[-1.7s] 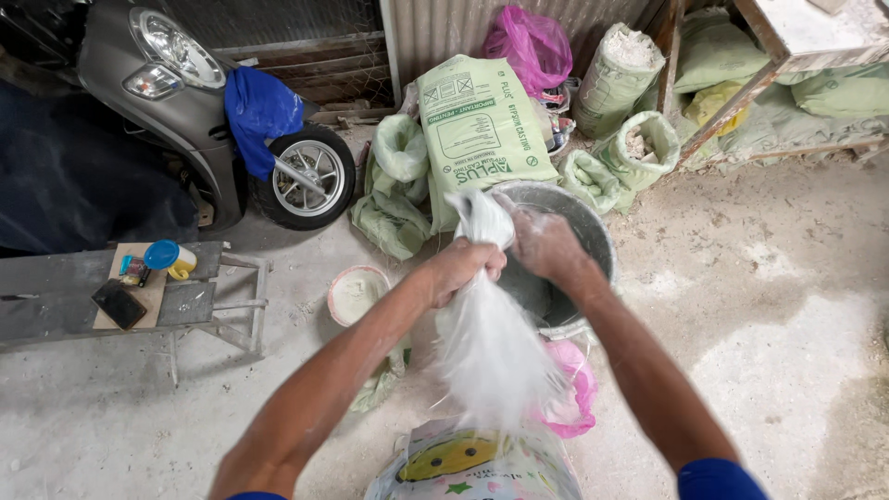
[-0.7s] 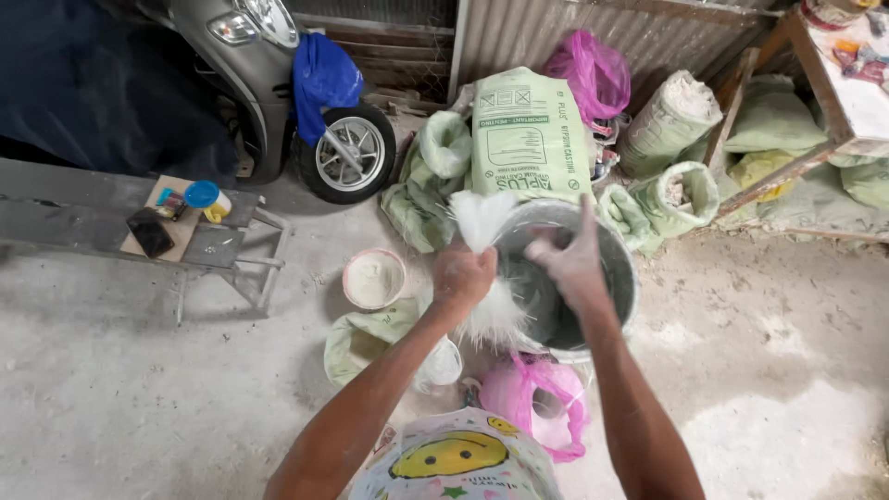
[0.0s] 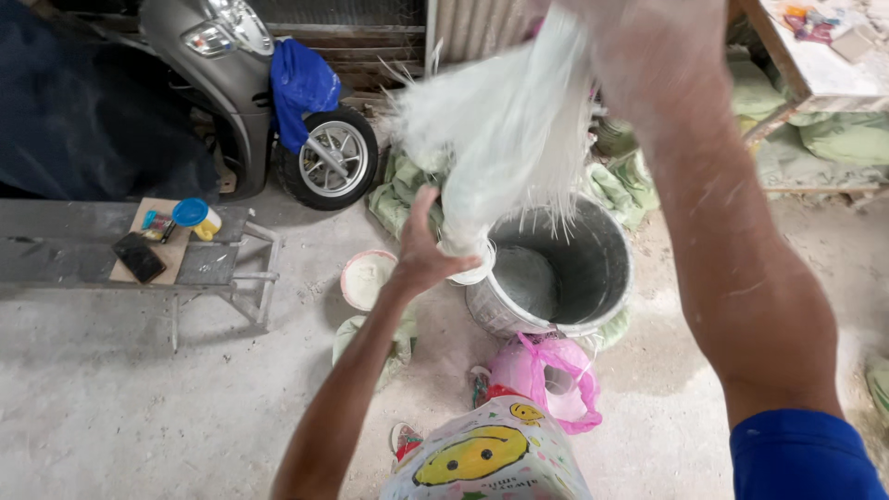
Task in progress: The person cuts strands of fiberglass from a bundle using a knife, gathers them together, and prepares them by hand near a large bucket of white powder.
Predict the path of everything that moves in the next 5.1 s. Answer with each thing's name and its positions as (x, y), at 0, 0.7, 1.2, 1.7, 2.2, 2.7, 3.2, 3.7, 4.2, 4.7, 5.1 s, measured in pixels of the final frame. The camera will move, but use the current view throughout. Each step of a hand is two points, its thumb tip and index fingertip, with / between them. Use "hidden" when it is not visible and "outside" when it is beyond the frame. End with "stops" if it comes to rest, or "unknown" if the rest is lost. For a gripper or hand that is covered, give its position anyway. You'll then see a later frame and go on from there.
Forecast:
white fiberglass strand bundle: (493, 146) (534, 218) (517, 247) (510, 252) (505, 259) (515, 252) (517, 241) (513, 253) (550, 229) (585, 175) (601, 199)
knife: hidden hidden hidden (631, 228) (632, 243) (608, 230) (617, 209) (609, 220) (625, 291) (620, 306) (630, 296)
left hand: (487, 265)/(436, 192) (457, 290)/(441, 282) (474, 290)/(452, 292) (473, 281)/(452, 285) (471, 282)/(451, 285) (475, 280)/(456, 283) (483, 281)/(463, 282) (489, 277)/(468, 280) (522, 230)/(509, 225) (560, 182)/(546, 173) (584, 195)/(572, 190)
right hand: (622, 19)/outside (604, 167)/(629, 179) (591, 236)/(595, 238) (592, 237)/(597, 244) (592, 239)/(594, 252) (595, 227)/(594, 248) (610, 214)/(594, 244) (607, 206)/(603, 229) (612, 295)/(612, 312) (606, 308)/(608, 320) (619, 300)/(618, 313)

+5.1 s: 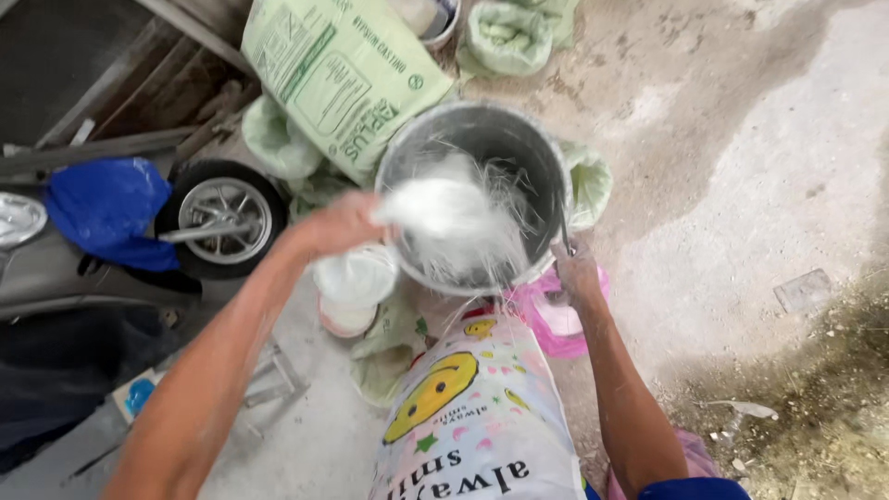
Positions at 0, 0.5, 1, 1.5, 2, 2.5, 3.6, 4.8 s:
white fiberglass strand bundle: (431, 208) (405, 183) (391, 167) (388, 149) (377, 225) (393, 183) (408, 205) (396, 284)
knife: (565, 231) (533, 195) (551, 162) (405, 229) (376, 131) (322, 146) (355, 248) (283, 198)
left hand: (401, 233)/(395, 216) (377, 212)/(363, 205) (366, 203)/(357, 193) (366, 186)/(350, 168) (357, 331)/(357, 303) (398, 281)/(372, 228) (357, 271)/(362, 254) (408, 255)/(390, 210)
right hand: (552, 251)/(564, 252) (525, 231)/(525, 227) (536, 170)/(530, 151) (434, 258)/(419, 253) (411, 172)/(371, 166) (317, 222)/(330, 222) (366, 323)/(333, 261) (357, 232)/(314, 215)

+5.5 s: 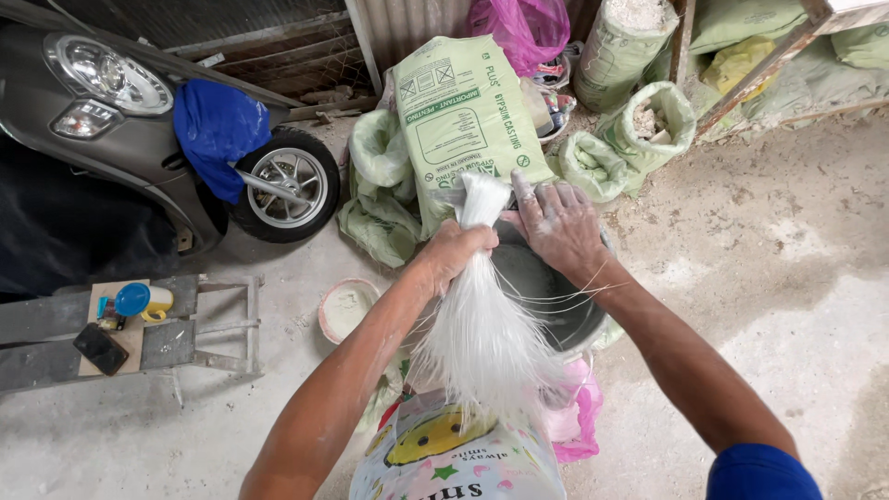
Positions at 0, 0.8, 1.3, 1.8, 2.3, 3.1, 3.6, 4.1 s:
white fiberglass strand bundle: (476, 312) (478, 292) (503, 220) (497, 248) (115, 169) (89, 363) (65, 307) outside
knife: (451, 197) (483, 180) (504, 169) (540, 99) (441, 175) (254, 318) (307, 352) outside
left hand: (502, 257)/(492, 257) (475, 220)/(460, 234) (492, 250)/(476, 242) (438, 238)/(455, 187) (308, 142)/(379, 241) outside/(77, 381) outside outside
right hand: (509, 224)/(511, 185) (475, 215)/(486, 214) (494, 268)/(541, 197) (475, 203)/(523, 118) (141, 4)/(150, 22) (244, 340)/(266, 360) (259, 327)/(264, 336) outside

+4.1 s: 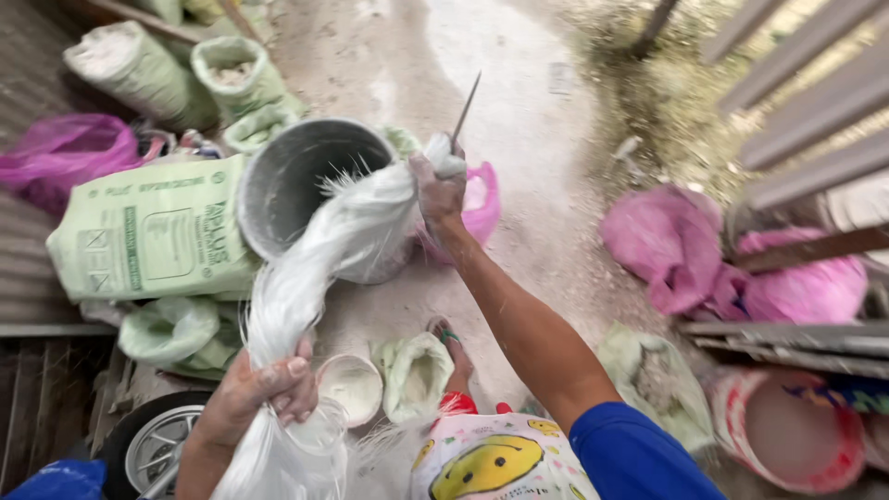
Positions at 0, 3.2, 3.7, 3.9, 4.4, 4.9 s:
white fiberglass strand bundle: (306, 271) hidden (504, 209) (758, 142) (887, 119) (875, 51)
knife: (465, 112) hidden hidden hidden outside outside
right hand: (416, 159)/(439, 142) (881, 442)/(861, 437) unknown

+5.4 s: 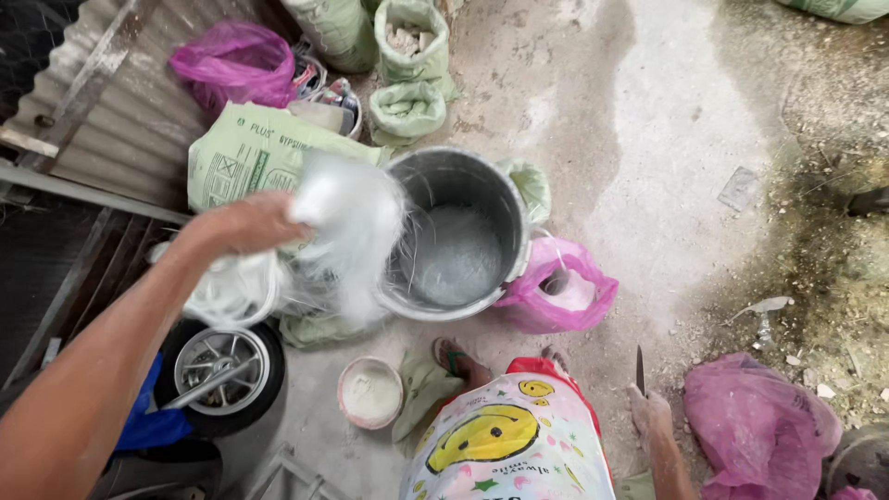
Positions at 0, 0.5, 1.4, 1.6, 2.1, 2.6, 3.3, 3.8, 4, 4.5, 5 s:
white fiberglass strand bundle: (333, 215) (320, 220) (312, 264) (317, 234) (261, 284) (249, 430) (172, 336) (284, 281) (301, 278) (338, 324) (325, 314)
knife: (640, 372) (463, 315) (270, 199) (244, 214) (194, 286) (240, 301) (309, 322) (253, 315) (277, 310) (230, 294) (175, 275)
left hand: (308, 228)/(301, 228) (272, 221)/(251, 221) (336, 370)/(302, 304) (331, 335)/(263, 278) (279, 344)/(281, 333) (245, 436)/(226, 424) (188, 365)/(183, 364) (283, 377)/(280, 375) (304, 386)/(299, 383) (255, 318)/(273, 320) (234, 272)/(250, 264)
right hand: (633, 390)/(636, 411) (455, 329)/(458, 325) (293, 236)/(274, 248) (266, 258)/(253, 271) (244, 299)/(264, 323) (416, 306)/(410, 300) (334, 330)/(315, 346) (287, 314)/(230, 299) (318, 318)/(261, 294) (260, 313)/(232, 295) (227, 277)/(174, 246)

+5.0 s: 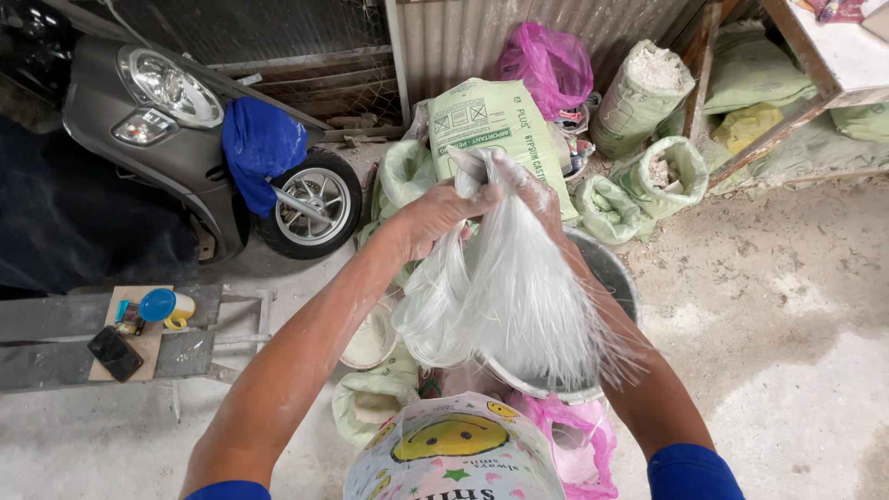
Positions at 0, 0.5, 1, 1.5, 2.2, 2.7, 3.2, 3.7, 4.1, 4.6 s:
white fiberglass strand bundle: (503, 285) (488, 268) (486, 283) (497, 303) (498, 304) (539, 284) (577, 273) (543, 233) (519, 264) (466, 249)
knife: (469, 165) (470, 156) (475, 165) (480, 185) (590, 279) (644, 325) (619, 277) (534, 180) (560, 175) (485, 301)
left hand: (507, 205)/(494, 204) (520, 242)/(508, 182) (517, 241)/(516, 215) (523, 251)/(511, 259) (532, 255)/(522, 258) (570, 262)/(537, 218) (561, 297)/(558, 249) (562, 302)/(545, 211) (572, 220)/(584, 219) (464, 189)/(466, 210)
right hand: (488, 199)/(492, 153) (492, 227)/(502, 194) (499, 231)/(497, 202) (536, 227)/(539, 187) (530, 227)/(536, 229) (636, 345)/(640, 353) (571, 291)/(584, 296) (522, 260)/(520, 212) (525, 227)/(550, 152) (484, 341)/(494, 353)

